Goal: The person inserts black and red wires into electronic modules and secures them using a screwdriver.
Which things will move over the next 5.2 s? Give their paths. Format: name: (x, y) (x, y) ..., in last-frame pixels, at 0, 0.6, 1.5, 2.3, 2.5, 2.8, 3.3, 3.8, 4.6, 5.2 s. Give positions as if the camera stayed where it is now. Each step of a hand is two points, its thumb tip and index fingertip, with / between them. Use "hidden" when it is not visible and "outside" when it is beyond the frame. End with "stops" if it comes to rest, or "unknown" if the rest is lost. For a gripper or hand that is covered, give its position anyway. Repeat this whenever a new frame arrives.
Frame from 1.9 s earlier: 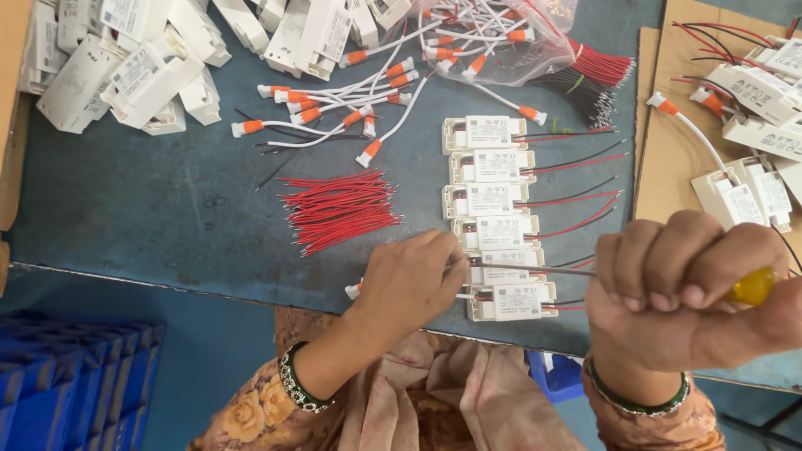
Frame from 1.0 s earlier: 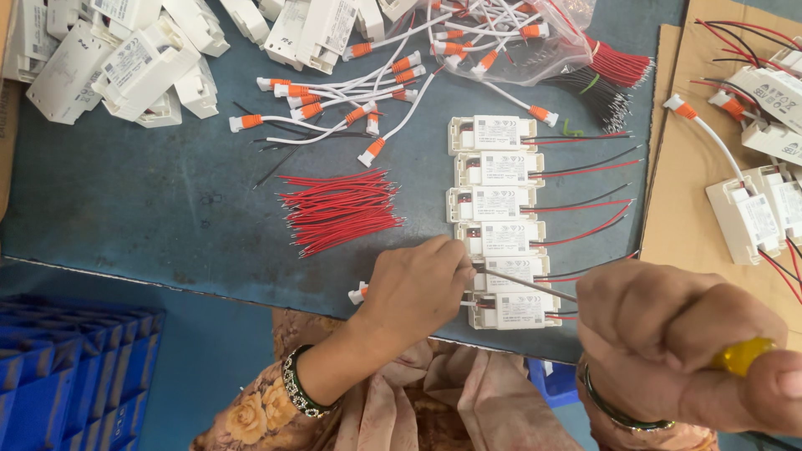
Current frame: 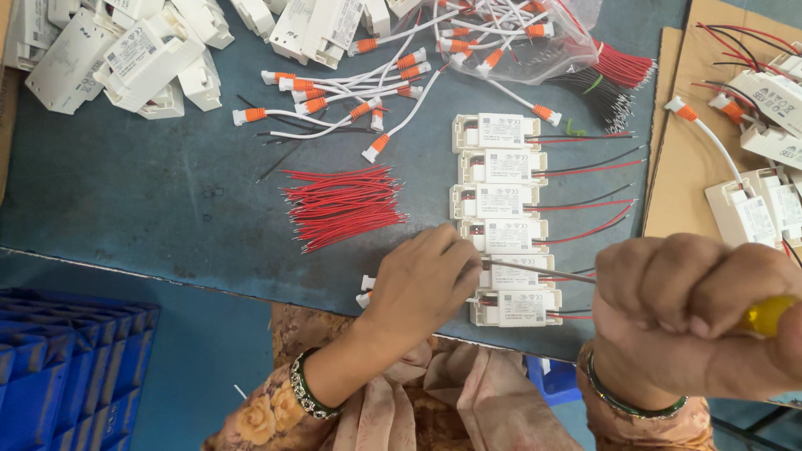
yellow-handled screwdriver: (589, 279) (569, 269) (556, 268) (571, 273) (566, 275) (592, 280) (584, 284) (571, 291) (576, 282) (551, 284)
left hand: (477, 269)/(468, 264) (475, 269)/(469, 259) (471, 268)/(472, 257) (458, 289)/(474, 267) (463, 286)/(469, 274) (460, 281)/(478, 265) (462, 283)/(478, 265) (463, 276)/(476, 263) (464, 280)/(471, 270) (462, 283)/(466, 273)
right hand: outside/(709, 317) (785, 266)/(671, 296) (722, 285)/(643, 307) (774, 286)/(670, 313) (770, 292)/(669, 320) outside/(710, 322) outside/(698, 332) (792, 345)/(684, 347) (788, 314)/(693, 321) (747, 331)/(647, 338)

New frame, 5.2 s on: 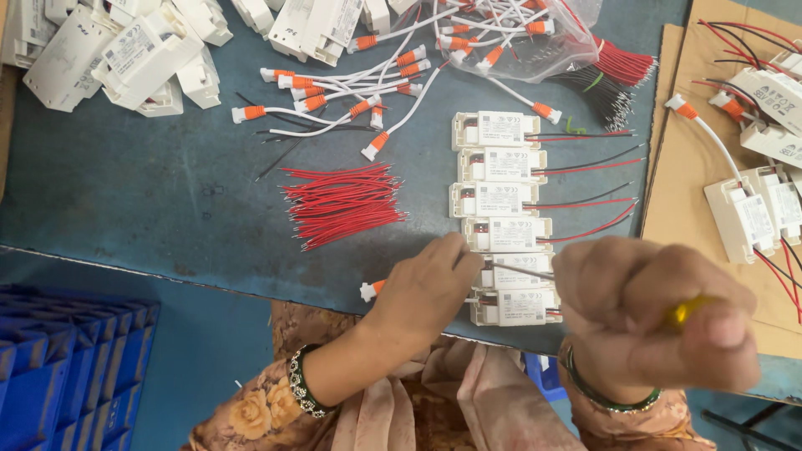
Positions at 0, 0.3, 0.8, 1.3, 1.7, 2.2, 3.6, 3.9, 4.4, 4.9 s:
yellow-handled screwdriver: (549, 276) (625, 275) (660, 256) (611, 376) (557, 351) (530, 345) (555, 338) (530, 337) (518, 336) (700, 344)
white cable with orange connector: (376, 288) (463, 268) (417, 290) stops
white cable with orange connector: (407, 115) (407, 115) (434, 69) (446, 212) (457, 351) (424, 382) (448, 340) (454, 349) (444, 340) (417, 294)
left hand: (460, 278)/(464, 268) (458, 279)/(461, 260) (428, 95)/(419, 77) (438, 353)/(455, 347) (446, 365)/(439, 353) (457, 361)/(456, 348) (445, 346)/(438, 341) (452, 360)/(441, 348) (450, 356)/(438, 342) (446, 301)/(436, 293)
right hand: (742, 318)/(645, 328) outside/(755, 317) outside (541, 372)/(535, 337) (498, 348)/(498, 334) (477, 347)/(476, 341) (500, 328)/(499, 326) (477, 344)/(474, 333) (471, 342)/(473, 335) (794, 358)/(711, 336)

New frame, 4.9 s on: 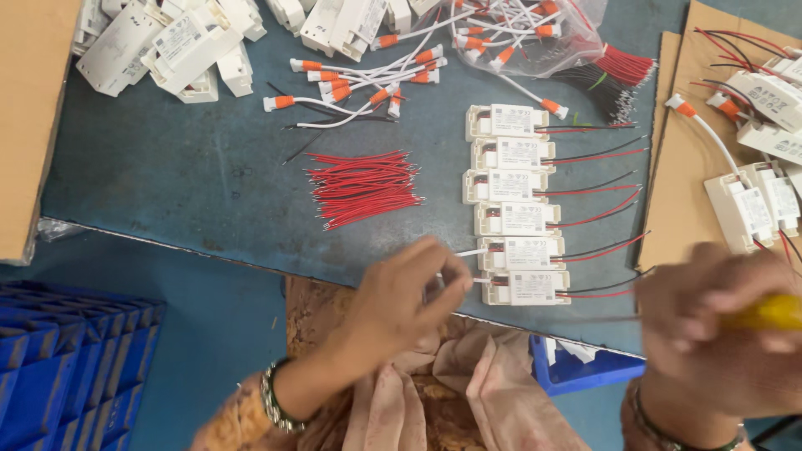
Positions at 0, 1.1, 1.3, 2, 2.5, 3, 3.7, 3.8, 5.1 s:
yellow-handled screwdriver: (702, 318) (595, 209) (582, 214) (565, 223) (605, 219) (589, 217) (579, 212) (580, 212) (585, 207)
white cable with orange connector: (439, 278) hidden hidden hidden hidden hidden hidden hidden (416, 235)
left hand: (465, 285)/(455, 279) (483, 217)/(471, 216) (482, 220)/(470, 218) (478, 228)/(468, 227) (485, 229)/(476, 228) (487, 226)/(477, 225) (489, 223)/(482, 216) (490, 220)/(486, 212) (479, 230)/(481, 228)
right hand: (786, 325)/(712, 309) (798, 186)/(702, 237) (761, 225)/(693, 252) (737, 255)/(684, 268) outside/(730, 261) (777, 230)/(714, 258) (744, 216)/(686, 248) (744, 219)/(686, 250) (734, 228)/(682, 254)

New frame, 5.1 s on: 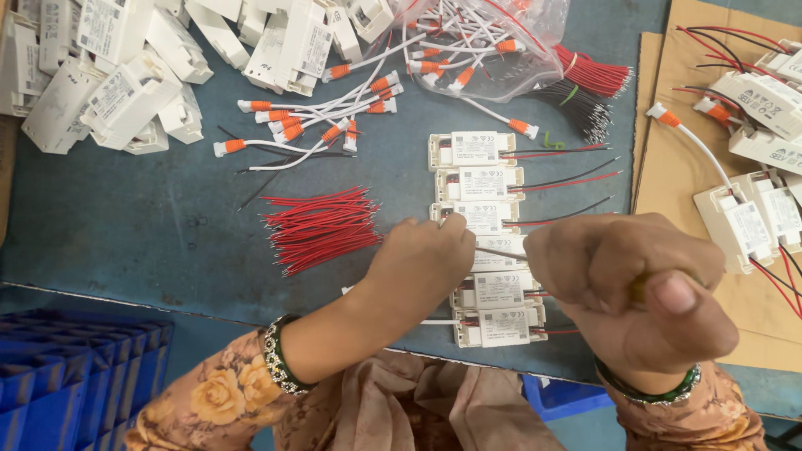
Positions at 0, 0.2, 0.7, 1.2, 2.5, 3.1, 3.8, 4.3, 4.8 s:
yellow-handled screwdriver: (523, 257) (524, 260) (526, 257) (529, 259) (707, 311) (483, 273) (468, 264) (469, 268) (511, 238)
white cable with orange connector: (376, 269) (370, 272) (353, 281) (354, 273) (375, 283) stops
white cable with orange connector: (305, 157) (305, 157) (305, 157) (305, 157) (308, 96) (364, 217) (352, 244) (384, 270) (393, 268)
left hand: (446, 257)/(447, 256) (445, 266)/(447, 253) (438, 272)/(452, 246) (435, 272)/(451, 251) (306, 120)/(293, 102) (360, 217)/(348, 201) (393, 238)/(359, 239) (399, 299)/(384, 282) (379, 301)/(382, 282)
right hand: (670, 294)/(629, 307) (670, 298)/(629, 311) (679, 284)/(631, 302) (687, 289)/(638, 307) (618, 306)/(635, 321) (428, 272)/(427, 244) (421, 271)/(421, 259) (429, 280)/(419, 264) (449, 258)/(439, 244)

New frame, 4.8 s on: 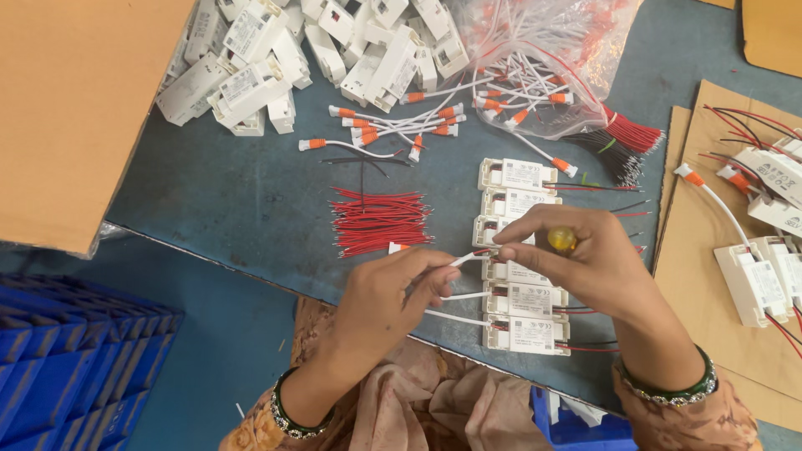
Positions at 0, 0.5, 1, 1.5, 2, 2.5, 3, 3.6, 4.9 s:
yellow-handled screwdriver: (561, 239) (539, 248) (527, 252) (538, 247) (528, 252) (533, 248) (523, 254) (642, 211) (581, 189)
white cable with orange connector: (456, 262) (457, 265) (452, 267) (453, 266) (450, 267) (450, 265) (450, 268) (432, 239) (420, 203)
left hand: (453, 273)/(453, 263) (458, 275)/(458, 260) (462, 275)/(457, 260) (457, 276)/(457, 262) (457, 278)/(454, 265) (458, 274)/(455, 265) (456, 279)/(454, 275) (466, 229)/(457, 226) (497, 221)/(485, 218)
right hand: (509, 252)/(500, 242) (490, 259)/(483, 256) (479, 264)/(475, 260) (486, 262)/(481, 257) (483, 262)/(481, 262) (483, 268)/(477, 260) (478, 273)/(478, 269) (590, 210)/(587, 215) (721, 106)/(663, 183)

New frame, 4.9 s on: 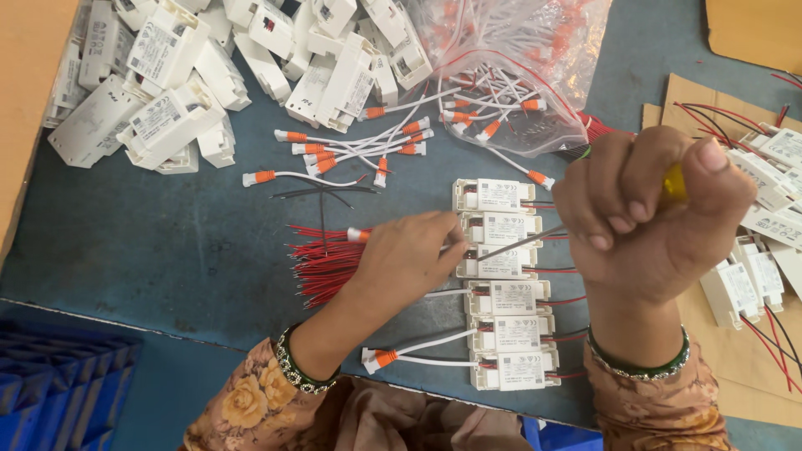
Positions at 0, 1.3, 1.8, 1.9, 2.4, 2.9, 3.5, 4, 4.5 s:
yellow-handled screwdriver: (558, 229) (534, 200) (552, 195) (645, 179) (562, 243) (543, 254) (534, 257) (529, 265) (522, 272)
white cable with orange connector: (376, 234) (422, 225) (410, 216) (383, 242) (359, 273) (360, 276) (358, 280) (356, 288) (357, 289)
left hand: (464, 244)/(451, 241) (467, 228)/(455, 209) (449, 218)/(443, 214) (449, 234)/(439, 232) (451, 264)/(442, 262) (452, 267)/(442, 264) (456, 268)/(445, 264) (457, 273)/(445, 268) (458, 275)/(443, 271)
right hand: (722, 142)/(651, 225) (490, 224)/(492, 210) (505, 213)/(507, 203) (588, 185)/(583, 187) (767, 161)/(660, 243) (706, 183)/(638, 267) (671, 204)/(635, 266) (663, 225)/(639, 283) (651, 253)/(624, 301)

